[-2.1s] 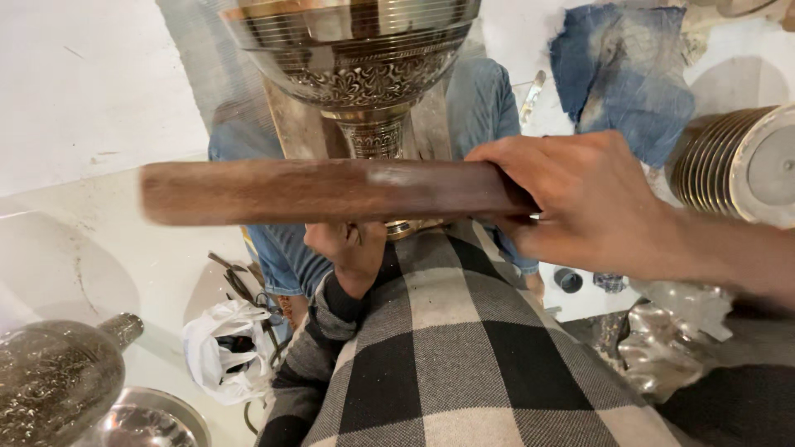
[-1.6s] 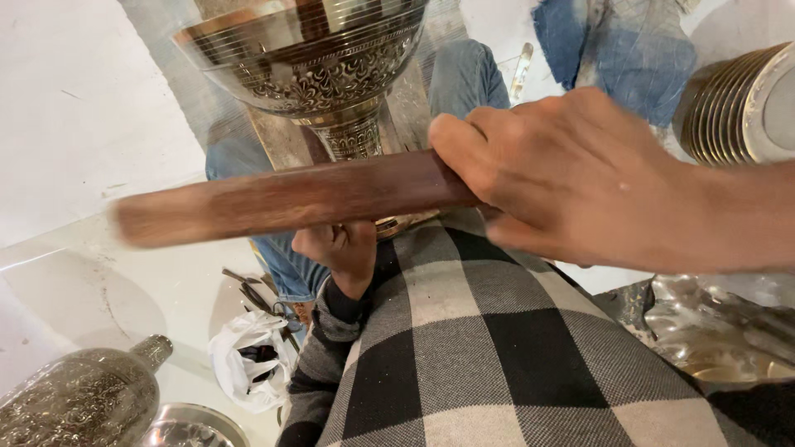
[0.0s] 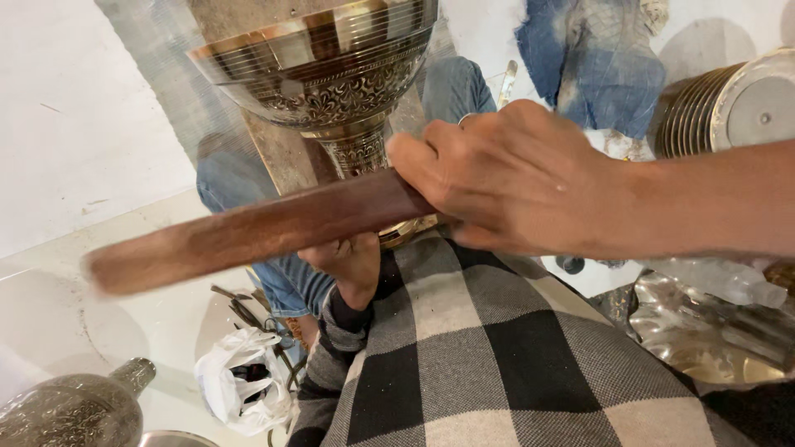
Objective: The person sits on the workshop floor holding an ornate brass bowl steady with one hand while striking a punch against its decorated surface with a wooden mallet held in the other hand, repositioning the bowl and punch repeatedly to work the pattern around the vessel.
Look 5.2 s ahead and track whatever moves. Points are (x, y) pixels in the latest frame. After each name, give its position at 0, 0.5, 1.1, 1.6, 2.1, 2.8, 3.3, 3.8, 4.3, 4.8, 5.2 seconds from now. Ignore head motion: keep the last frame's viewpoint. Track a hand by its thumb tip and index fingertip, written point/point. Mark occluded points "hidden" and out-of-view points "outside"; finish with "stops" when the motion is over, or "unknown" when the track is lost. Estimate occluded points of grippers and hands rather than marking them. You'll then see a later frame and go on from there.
wooden mallet stick: (286, 226) (263, 184) (235, 178) (326, 169) (237, 187) (325, 190) (302, 199) (248, 210) (321, 178) (331, 177) (320, 172)
small metal punch: hidden (339, 228) (343, 226) (325, 215) (335, 229) hidden hidden hidden (342, 220) (338, 219) (331, 216)
left hand: (336, 209)/(337, 232) (338, 199)/(337, 190) (345, 201)/(343, 189) (334, 187)/(325, 170) (339, 198)/(335, 198) (338, 202)/(337, 197) (346, 201)/(338, 195) (341, 203)/(341, 201) (343, 194)/(343, 196) (344, 190)/(345, 186) (341, 184)/(344, 191)
right hand: (455, 196)/(446, 160) (501, 181)/(456, 131) (482, 167)/(444, 126) (505, 176)/(470, 131) (483, 190)/(442, 134) (482, 199)/(466, 145) (475, 174)/(459, 142) (478, 182)/(447, 140) (485, 162)/(454, 124) (505, 162)/(493, 132) (489, 156)/(455, 109)

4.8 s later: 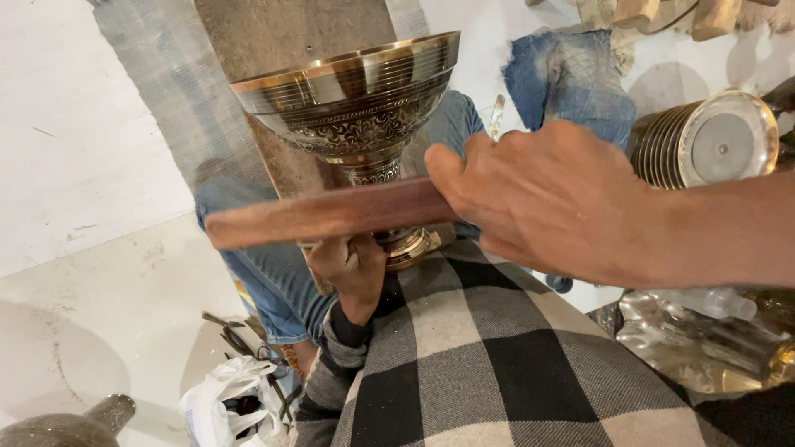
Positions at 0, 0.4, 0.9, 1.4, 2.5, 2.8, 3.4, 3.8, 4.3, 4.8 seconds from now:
wooden mallet stick: (352, 211) (346, 206) (322, 212) (361, 108) (378, 147) (374, 156) (366, 146) (388, 142) (398, 81) (346, 98)
small metal punch: (349, 248) (342, 246) (348, 242) (342, 195) hidden hidden (392, 195) (396, 193) (376, 190) (386, 191)
left hand: (355, 222)/(357, 218) (352, 216)/(354, 222) (353, 226)/(356, 228) (358, 204)/(348, 175) (372, 212)/(379, 183) (371, 220)/(376, 184) (373, 221)/(375, 180) (375, 225)/(378, 184) (358, 217)/(356, 184) (368, 218)/(365, 183)
right hand: (505, 199)/(495, 174) (494, 194)/(465, 155) (478, 197)/(460, 156) (440, 230)/(434, 191) (527, 185)/(517, 155) (509, 190)/(496, 162) (492, 203)/(485, 163) (511, 197)/(503, 161) (502, 185)/(490, 141) (468, 196)/(461, 149)

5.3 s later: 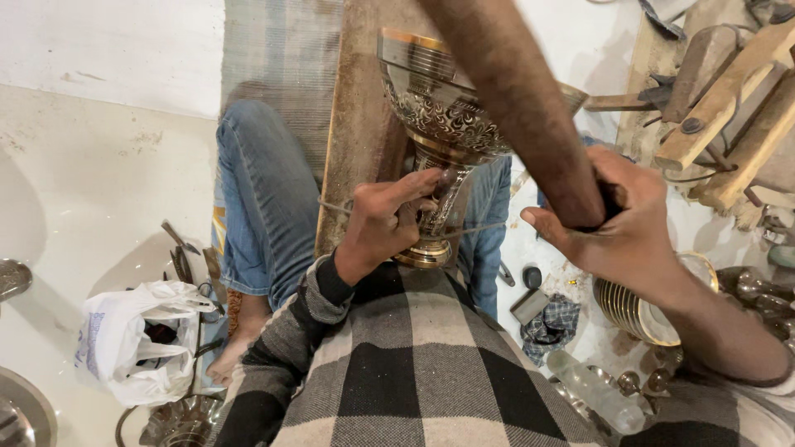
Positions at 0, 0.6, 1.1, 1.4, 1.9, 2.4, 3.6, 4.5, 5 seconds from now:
wooden mallet stick: (522, 99) (443, 148) (455, 163) (456, 179) (461, 167) (503, 100) (429, 182) (415, 173) (413, 168)
small metal punch: (442, 184) hidden hidden hidden hidden (428, 182) (410, 212) stops
left hand: (412, 195)/(437, 165) (407, 213)/(431, 179) (411, 209)/(436, 178) (409, 209)/(435, 181) (411, 207)/(437, 187) (411, 189)/(425, 163) (401, 200)/(413, 181) (406, 197)/(420, 185) (408, 192)/(420, 191)
right hand: (532, 214)/(547, 178) (546, 232)/(556, 200) (558, 238)/(562, 206) (553, 247)/(561, 201) (562, 250)/(569, 214) (550, 227)/(558, 199) (538, 232)/(538, 198) (538, 232)/(537, 192) (559, 236)/(559, 206)

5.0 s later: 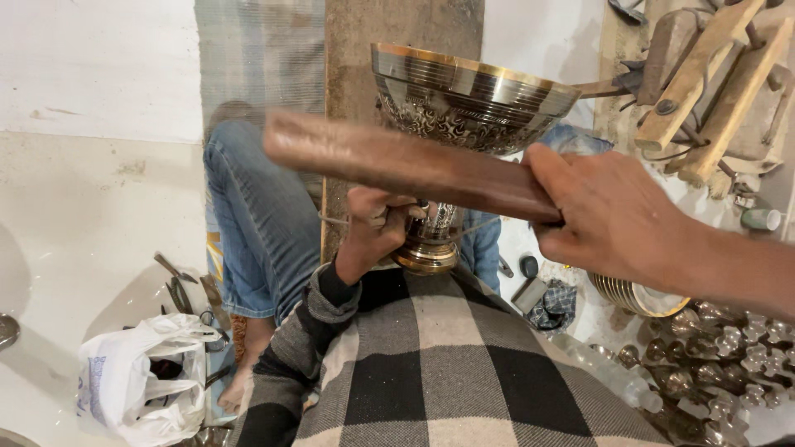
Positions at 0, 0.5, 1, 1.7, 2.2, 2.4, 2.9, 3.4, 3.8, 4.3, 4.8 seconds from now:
wooden mallet stick: (416, 166) (429, 129) (435, 149) (429, 176) (389, 142) (400, 151) (409, 160) (438, 97) (441, 138) (494, 100) (481, 95)
small metal punch: (421, 205) (420, 184) (422, 188) (415, 204) (417, 197) (418, 198) (421, 204) (425, 184) (425, 187) (426, 169) (431, 180)
left hand: (413, 191)/(427, 188) (411, 191)/(424, 169) (406, 194)/(421, 169) (404, 197)/(421, 179) (410, 196)/(422, 166) (412, 194)/(420, 174) (408, 201)/(428, 186) (413, 191)/(430, 171) (406, 199)/(424, 180) (415, 187)/(427, 154) (405, 187)/(430, 162)
right hand: (566, 218)/(563, 189) (550, 205)/(547, 167) (554, 207)/(550, 169) (545, 214)/(530, 155) (534, 212)/(528, 180) (548, 204)/(541, 175) (546, 215)/(542, 182) (554, 206)/(556, 171) (562, 207)/(561, 171) (500, 217)/(512, 185) (545, 214)/(550, 182)

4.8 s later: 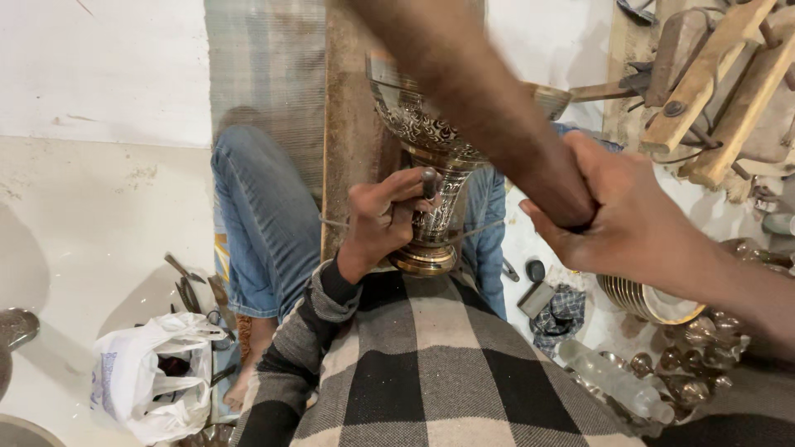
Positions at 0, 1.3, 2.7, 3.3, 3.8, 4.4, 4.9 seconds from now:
wooden mallet stick: (478, 99) (433, 159) (422, 132) (650, 63) (591, 121) (451, 200) (465, 224)
small metal punch: (430, 185) (428, 196) (425, 182) (375, 161) (400, 187) (403, 228) hidden
ornate brass pedestal bowl: (435, 127) (435, 127) (435, 127) (455, 126) (453, 136) (454, 125) (454, 125)
left hand: (403, 192)/(428, 167) (410, 190)/(428, 183) (414, 182)/(428, 166) (397, 183)/(382, 146) (413, 197)/(408, 164) (403, 219)/(409, 200) (403, 242)/(385, 216)
right hand: (545, 220)/(550, 188) (556, 222)/(553, 185) (547, 200)/(537, 143) (537, 144)/(564, 97) (499, 179)/(521, 151) (490, 240)/(503, 213) (524, 218)/(544, 190)

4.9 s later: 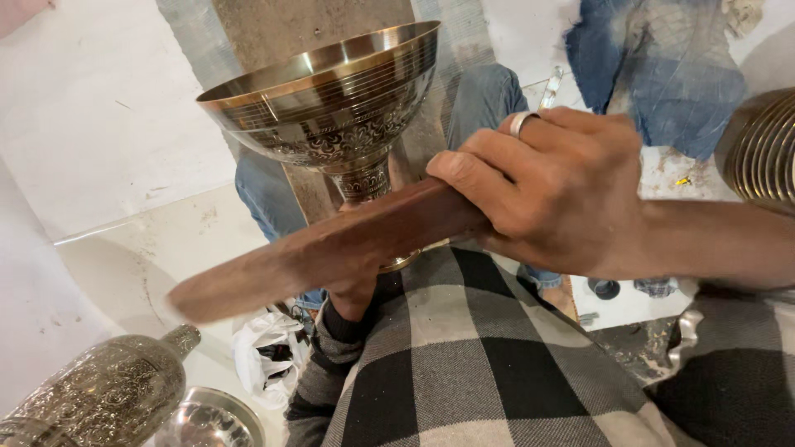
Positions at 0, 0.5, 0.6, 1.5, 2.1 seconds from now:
wooden mallet stick: (354, 241) (291, 291) (374, 231) (378, 231) (291, 282)
left hand: (374, 238)/(350, 216) (367, 264)/(360, 210) (330, 244)/(363, 208) (329, 240)/(367, 206) (367, 234)/(397, 204)
right hand: (451, 200)/(445, 167) (457, 211)/(451, 183) (447, 192)/(462, 170) (420, 196)/(458, 180) (430, 201)/(455, 188)

